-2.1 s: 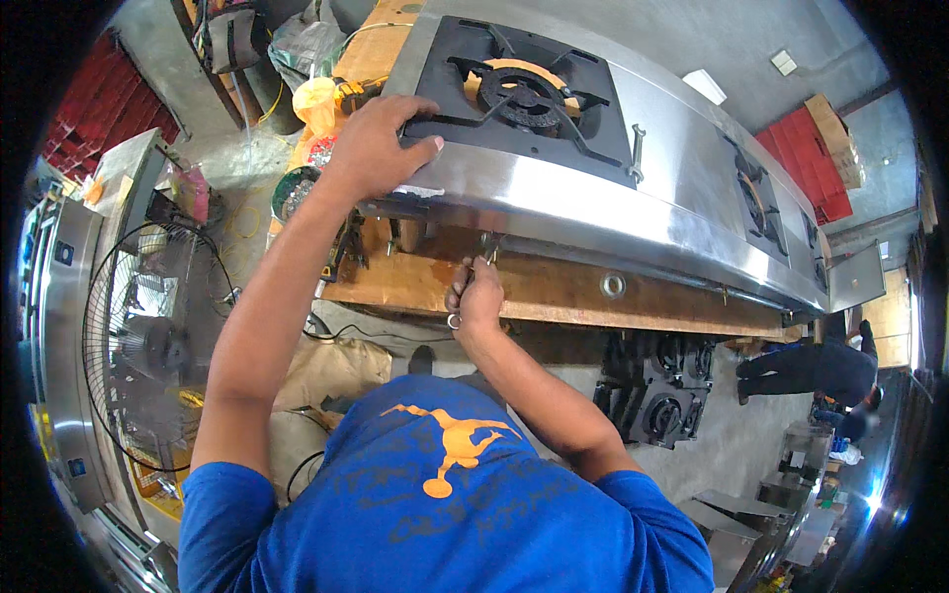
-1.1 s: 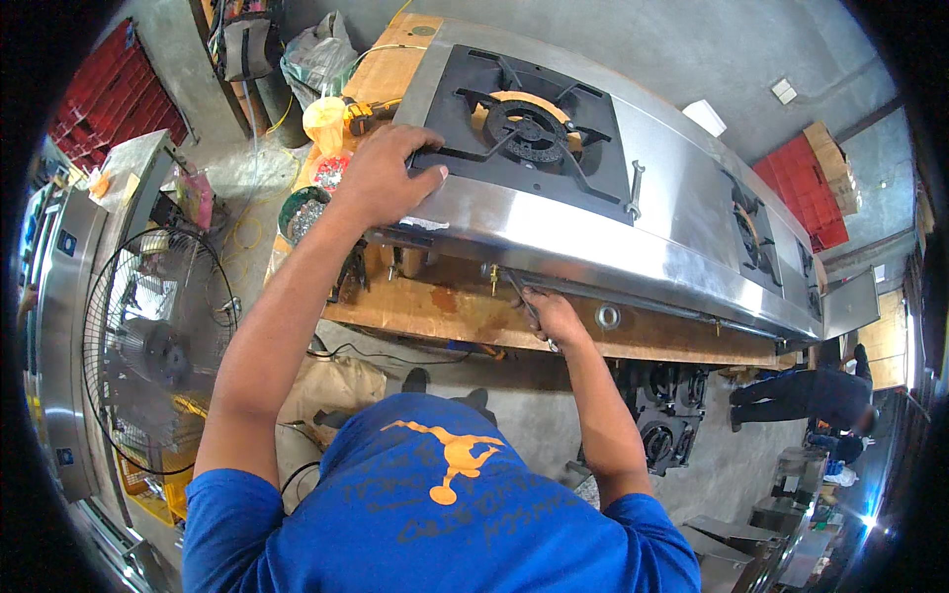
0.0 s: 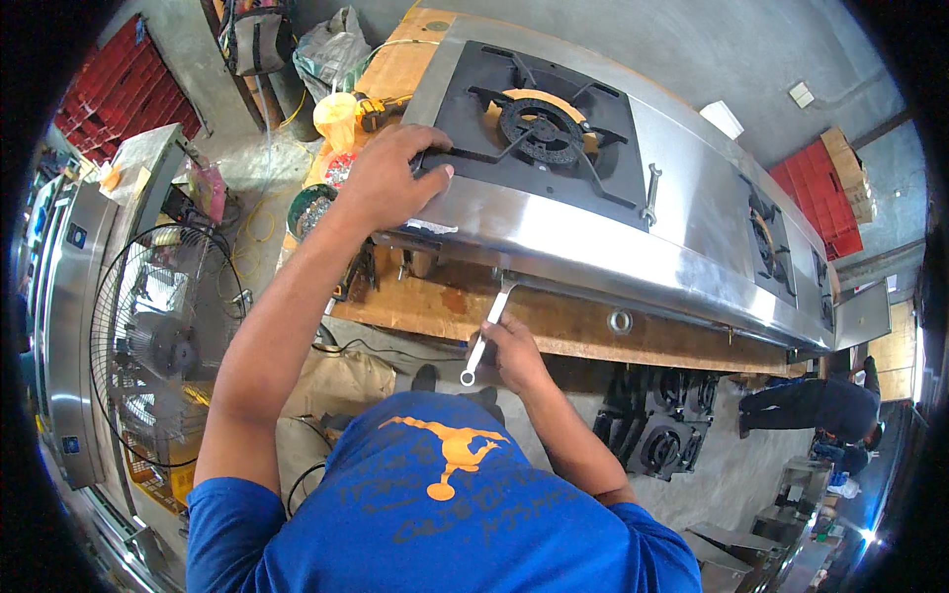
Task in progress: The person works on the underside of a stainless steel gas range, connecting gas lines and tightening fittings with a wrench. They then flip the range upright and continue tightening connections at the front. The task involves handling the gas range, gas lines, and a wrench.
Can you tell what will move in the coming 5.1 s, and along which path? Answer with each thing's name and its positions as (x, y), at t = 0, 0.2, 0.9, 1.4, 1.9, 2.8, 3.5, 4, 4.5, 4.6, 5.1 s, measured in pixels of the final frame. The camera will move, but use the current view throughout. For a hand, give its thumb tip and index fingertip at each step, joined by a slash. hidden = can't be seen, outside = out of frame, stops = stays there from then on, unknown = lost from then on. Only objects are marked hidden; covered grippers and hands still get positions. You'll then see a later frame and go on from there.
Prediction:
silver combination wrench: (488, 329) (535, 319) (546, 312) (487, 319) (558, 313) (555, 309) (558, 309) (547, 312) (480, 314) (491, 322) (566, 314)
right hand: (486, 321)/(485, 321) (530, 314)/(521, 320) (543, 299)/(534, 303) (493, 303)/(479, 311) (552, 299)/(543, 307) (546, 295)/(541, 303) (547, 296)/(549, 305) (538, 297)/(534, 311) (491, 294)/(473, 305) (501, 302)/(483, 315) (552, 298)/(540, 314)

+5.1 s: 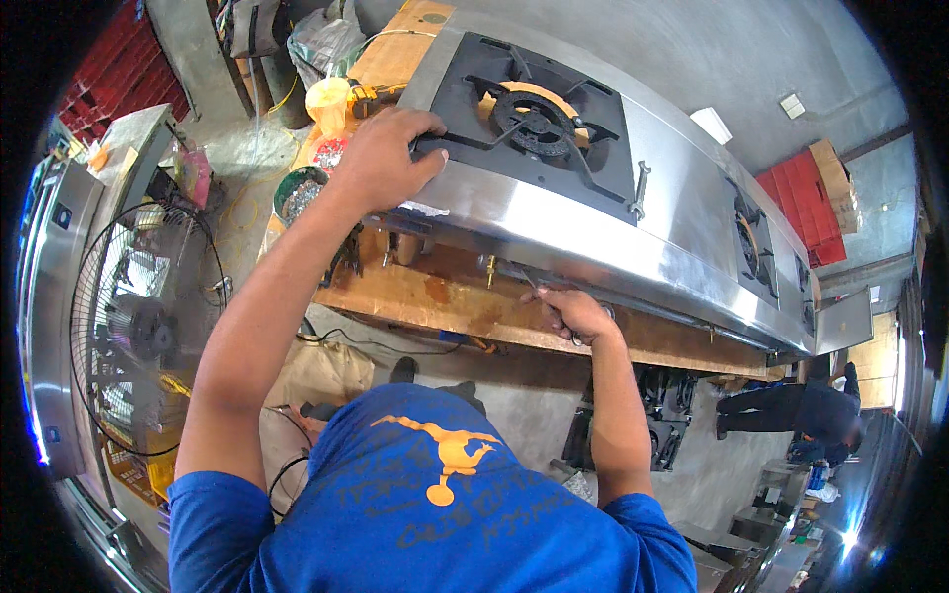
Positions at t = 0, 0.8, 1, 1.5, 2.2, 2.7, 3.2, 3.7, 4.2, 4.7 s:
silver combination wrench: (550, 305) (526, 306) (523, 307) (484, 316) (541, 305) (528, 306) (468, 309) (531, 306) (537, 303) (529, 306)
left hand: (436, 155)/(435, 130) (438, 154)/(437, 130) (439, 155)/(435, 130) (436, 154)/(434, 132) (486, 294)/(479, 265) (483, 293)/(494, 255) (483, 284)/(492, 261) stops
right hand: (537, 289)/(524, 305) (521, 287)/(509, 303) (518, 288)/(510, 306) (489, 295)/(474, 306) (528, 283)/(519, 305) (522, 286)/(512, 306) (479, 290)/(459, 298) (526, 285)/(515, 312) (527, 280)/(521, 306) (522, 285)/(517, 308)

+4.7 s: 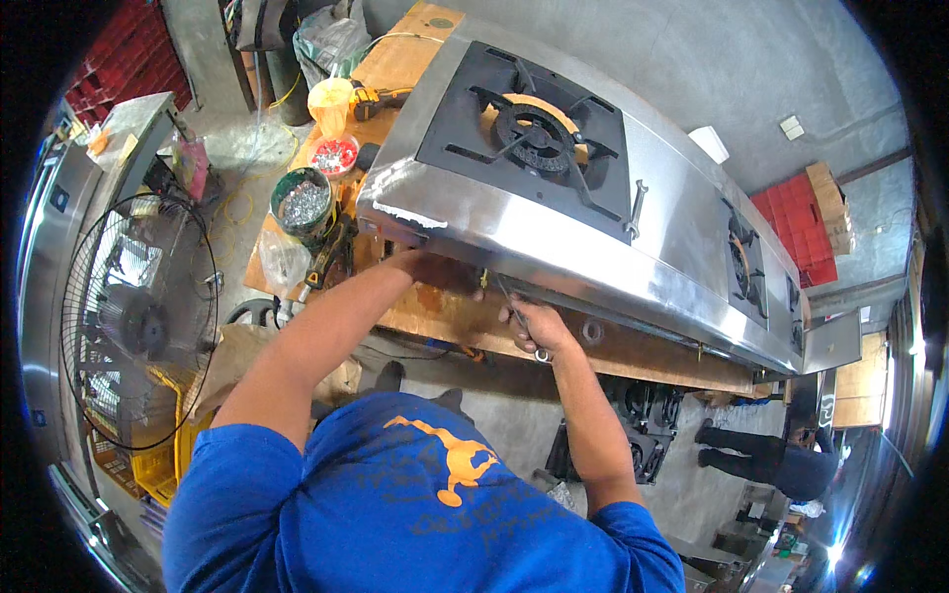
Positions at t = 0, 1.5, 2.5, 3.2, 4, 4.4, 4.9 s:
silver combination wrench: (520, 319) (531, 305) (494, 314) (582, 384) (665, 404) (695, 361) (692, 348)
left hand: (475, 295)/(478, 273) (478, 302)/(480, 275) (470, 297)/(473, 273) (468, 352)/(464, 338) (681, 317)/(664, 299) stops
right hand: (514, 298)/(508, 320) (521, 288)/(512, 312) (499, 308)/(489, 331) (582, 393)/(581, 390) (666, 409)/(658, 411) (697, 369)/(690, 369) (695, 349)/(690, 345)

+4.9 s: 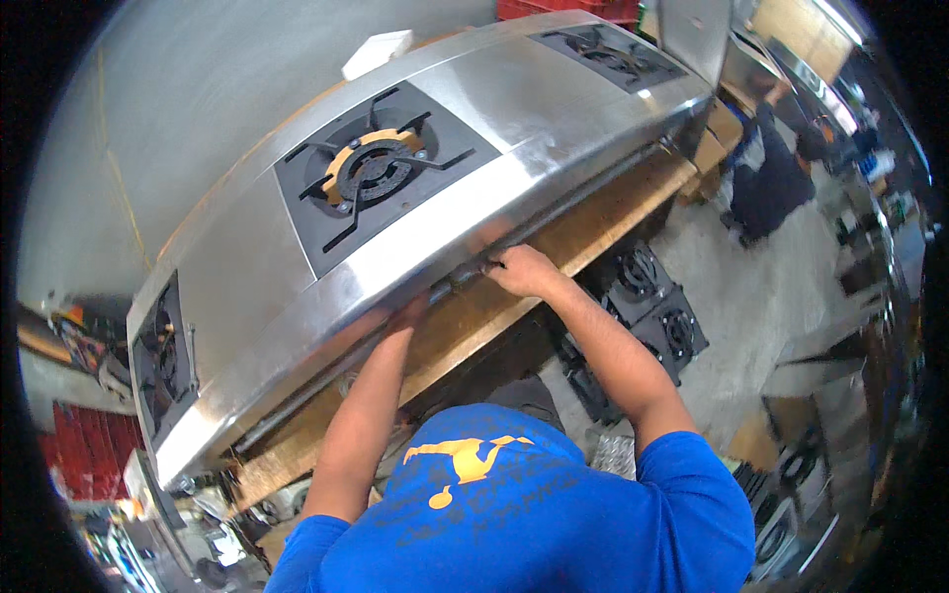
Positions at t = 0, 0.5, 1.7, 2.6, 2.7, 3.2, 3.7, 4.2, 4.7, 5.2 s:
silver combination wrench: (491, 267) hidden (492, 312) (495, 301) (495, 300) (497, 294) (507, 277) (507, 263) (477, 322) hidden
left hand: (426, 269)/(410, 268) (418, 272)/(405, 274) (417, 275)/(409, 278) (536, 284)/(532, 284) (537, 280)/(532, 280) (530, 289)/(537, 292) (527, 275)/(542, 281) (525, 252)/(535, 258) (498, 348)/(505, 356) (345, 319)/(343, 313)
right hand: (486, 268)/(491, 262) (463, 245)/(456, 226) (463, 298)/(463, 304) (473, 261)/(462, 237) (472, 258)/(459, 234) (460, 281)/(467, 289) (462, 274)/(478, 284) (459, 261)/(475, 266) (471, 279)/(467, 275) (435, 262)/(434, 250)

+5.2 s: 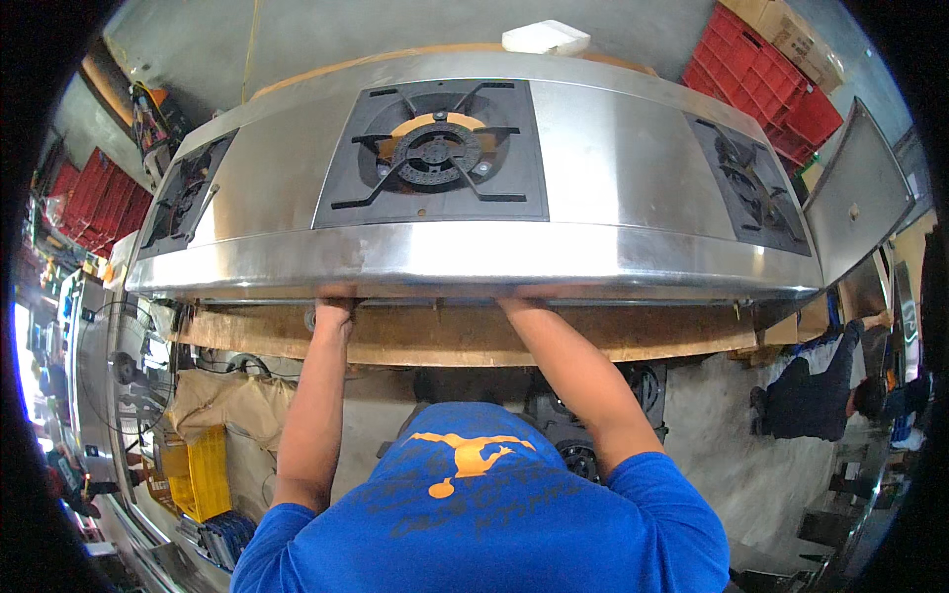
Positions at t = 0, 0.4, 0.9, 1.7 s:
left hand: (344, 262)/(348, 255) (360, 238)/(362, 231) (390, 244)/(385, 234) (443, 305)/(433, 280)
right hand: (451, 267)/(462, 254) (441, 259)/(454, 247) (459, 254)/(470, 240) (507, 330)/(520, 320)

